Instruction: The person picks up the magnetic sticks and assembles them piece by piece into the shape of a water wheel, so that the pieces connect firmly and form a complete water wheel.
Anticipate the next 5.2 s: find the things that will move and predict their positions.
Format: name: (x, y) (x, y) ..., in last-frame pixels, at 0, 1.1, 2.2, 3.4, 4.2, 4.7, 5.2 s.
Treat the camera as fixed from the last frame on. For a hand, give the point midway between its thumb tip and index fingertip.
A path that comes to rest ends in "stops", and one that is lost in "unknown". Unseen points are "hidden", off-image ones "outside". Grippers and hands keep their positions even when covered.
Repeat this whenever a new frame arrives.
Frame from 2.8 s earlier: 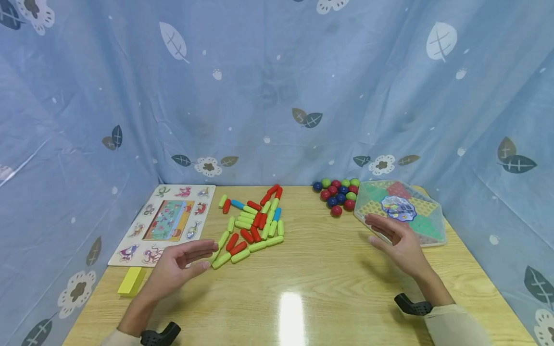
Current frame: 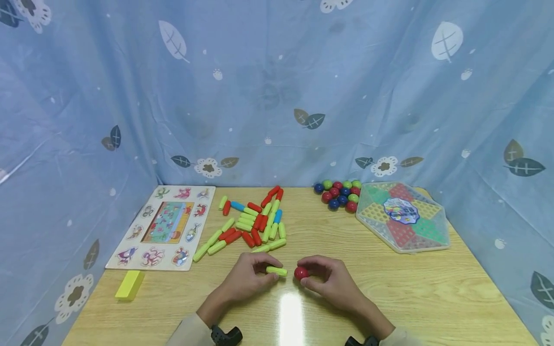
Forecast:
red magnetic ball: (301, 273) (288, 289) (286, 289) (281, 282) (280, 280) (280, 284) (278, 288)
yellow-green magnetic stick: (276, 271) (275, 282) hidden (286, 263) (282, 260) (280, 262) (274, 272)
yellow-green magnetic stick: (282, 230) (282, 230) (298, 238) (312, 259) (296, 274) (295, 275) (290, 275)
yellow-green magnetic stick: (277, 244) (277, 244) (277, 244) (277, 244) (277, 244) (277, 244) (288, 243)
left hand: (282, 273) (277, 285) (291, 295) (288, 288) (287, 286) (285, 290) (283, 293)
right hand: (302, 274) (291, 237) (295, 242) (312, 263) (297, 276) (295, 278) (296, 253)

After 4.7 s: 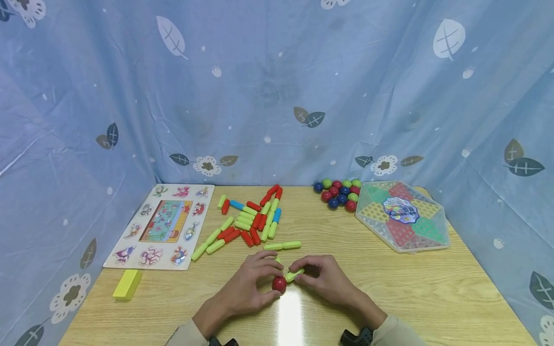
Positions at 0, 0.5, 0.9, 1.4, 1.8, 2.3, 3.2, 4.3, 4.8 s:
yellow-green magnetic stick: (279, 261) (273, 272) (267, 281) (266, 280) (266, 280) (266, 280) (265, 282) stops
yellow-green magnetic stick: (294, 275) (289, 274) (286, 273) (284, 269) (282, 268) (283, 267) (281, 266) hidden (266, 258)
yellow-green magnetic stick: (292, 245) (288, 245) (287, 245) (297, 244) (305, 255) (308, 273) (293, 276) (285, 267) (290, 264)
yellow-green magnetic stick: (274, 247) (274, 247) (274, 247) (274, 247) (274, 247) (274, 247) (274, 247) (305, 253) (304, 273)
right hand: (294, 277) (295, 252) (282, 250) (294, 248) (304, 259) (308, 277) (291, 282) (308, 259) (301, 279)

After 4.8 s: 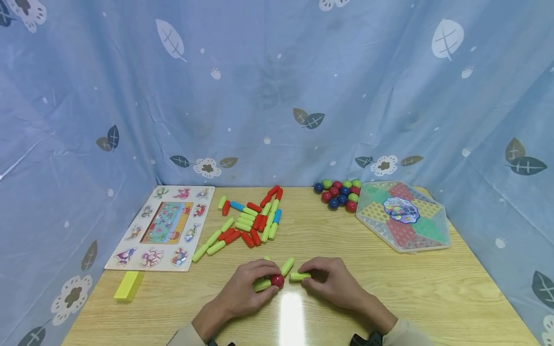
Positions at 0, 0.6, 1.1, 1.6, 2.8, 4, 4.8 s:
yellow-green magnetic stick: (262, 285) (264, 287) (263, 290) (262, 290) (264, 290) (263, 290) (272, 309)
yellow-green magnetic stick: (267, 259) hidden hidden hidden (264, 280) hidden (261, 287)
yellow-green magnetic stick: (287, 266) (283, 264) (278, 263) (275, 261) (276, 263) (276, 262) (268, 264)
yellow-green magnetic stick: (300, 276) (292, 276) (289, 274) stops
blue magnetic stick: (278, 216) (278, 216) (278, 216) (277, 219) (300, 245) (304, 249) (314, 277)
yellow-green magnetic stick: (273, 231) (273, 231) (273, 231) (273, 231) (281, 242) (284, 255) (284, 255)
right hand: (302, 280) (294, 278) (295, 254) (279, 224) (293, 247) (294, 251) (310, 279)

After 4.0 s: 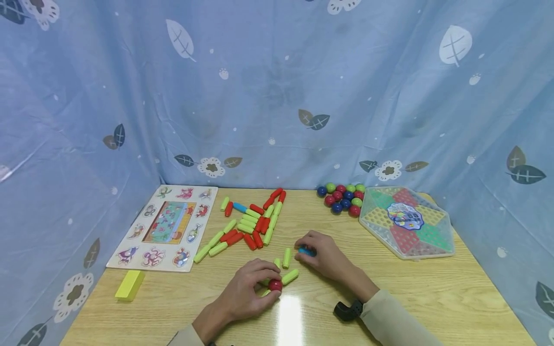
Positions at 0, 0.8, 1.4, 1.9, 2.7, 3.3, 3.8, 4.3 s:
red magnetic ball: (275, 285) (279, 290) (280, 289) (279, 291) (279, 292) (281, 283) (283, 277) (285, 276)
yellow-green magnetic stick: (265, 292) (273, 312) (275, 311) (274, 313) (274, 313) (281, 304) (288, 297) (290, 295)
yellow-green magnetic stick: (290, 277) (288, 275) (288, 273) (287, 275) (288, 275) (283, 265) (282, 260) (282, 260)
blue magnetic stick: (306, 252) (317, 281) (297, 286) (297, 288) (297, 289) (295, 274) (295, 266) (296, 264)
yellow-green magnetic stick: (287, 258) (287, 258) (287, 258) (287, 258) (288, 255) (321, 266) (308, 278) (301, 276)
left hand: (282, 291) (283, 294) (284, 292) (284, 294) (284, 294) (283, 286) (287, 281) (289, 281)
right hand: (296, 254) (312, 282) (293, 290) (296, 269) (291, 256) (326, 267) (313, 280) (304, 279)

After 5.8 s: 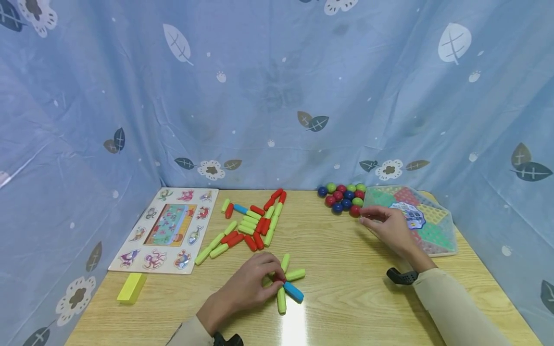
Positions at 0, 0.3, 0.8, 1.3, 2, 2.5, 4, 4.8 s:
yellow-green magnetic stick: (295, 275) (292, 279) (289, 281) (287, 286) stops
blue magnetic stick: (293, 291) (285, 293) (278, 292) (273, 297) (272, 298) (272, 299) (279, 305) (279, 306)
yellow-green magnetic stick: (281, 300) (272, 299) hidden hidden hidden hidden (261, 311) (262, 311)
red magnetic ball: (355, 210) (355, 210) (355, 211) (344, 227) (311, 262) (303, 262) (294, 261) (293, 260)
left hand: (285, 285) (281, 283) (280, 277) (286, 271) (285, 270) (284, 270) (288, 287) (288, 289)
right hand: (363, 216) (361, 208) (355, 211) (346, 227) (311, 263) (303, 264) (355, 206) (350, 210)

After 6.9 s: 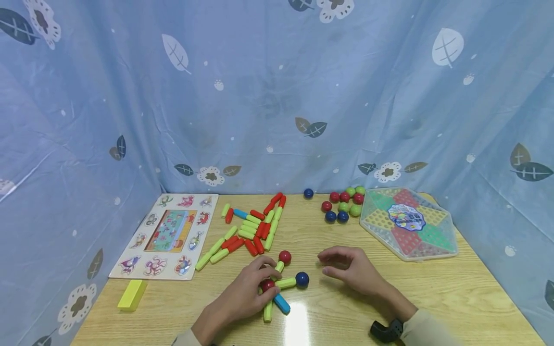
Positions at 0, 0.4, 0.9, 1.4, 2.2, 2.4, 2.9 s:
red magnetic ball: (267, 286) (268, 289) (275, 291) (281, 288) (287, 286) hidden hidden
yellow-green magnetic stick: (286, 283) (286, 286) (291, 285) (294, 278) (295, 270) stops
blue magnetic stick: (281, 304) (282, 305) (289, 305) (298, 296) (305, 286) stops
yellow-green magnetic stick: (267, 310) (269, 314) (277, 314) (290, 308) (304, 301) stops
red magnetic ball: (285, 258) (284, 259) (286, 260) (281, 256) (274, 257) stops
dark blue magnetic ball: (302, 279) (302, 280) (307, 279) (305, 266) (299, 257) stops
dark blue magnetic ball: (343, 217) (343, 217) (343, 217) (342, 225) (334, 266) (329, 277) (325, 282)
left hand: (282, 287) (279, 288) (282, 294) (288, 291) (300, 287) (305, 287) (304, 290)
right hand: (323, 265) (355, 236) (354, 220) (342, 224) (336, 262) (332, 271) (326, 278)

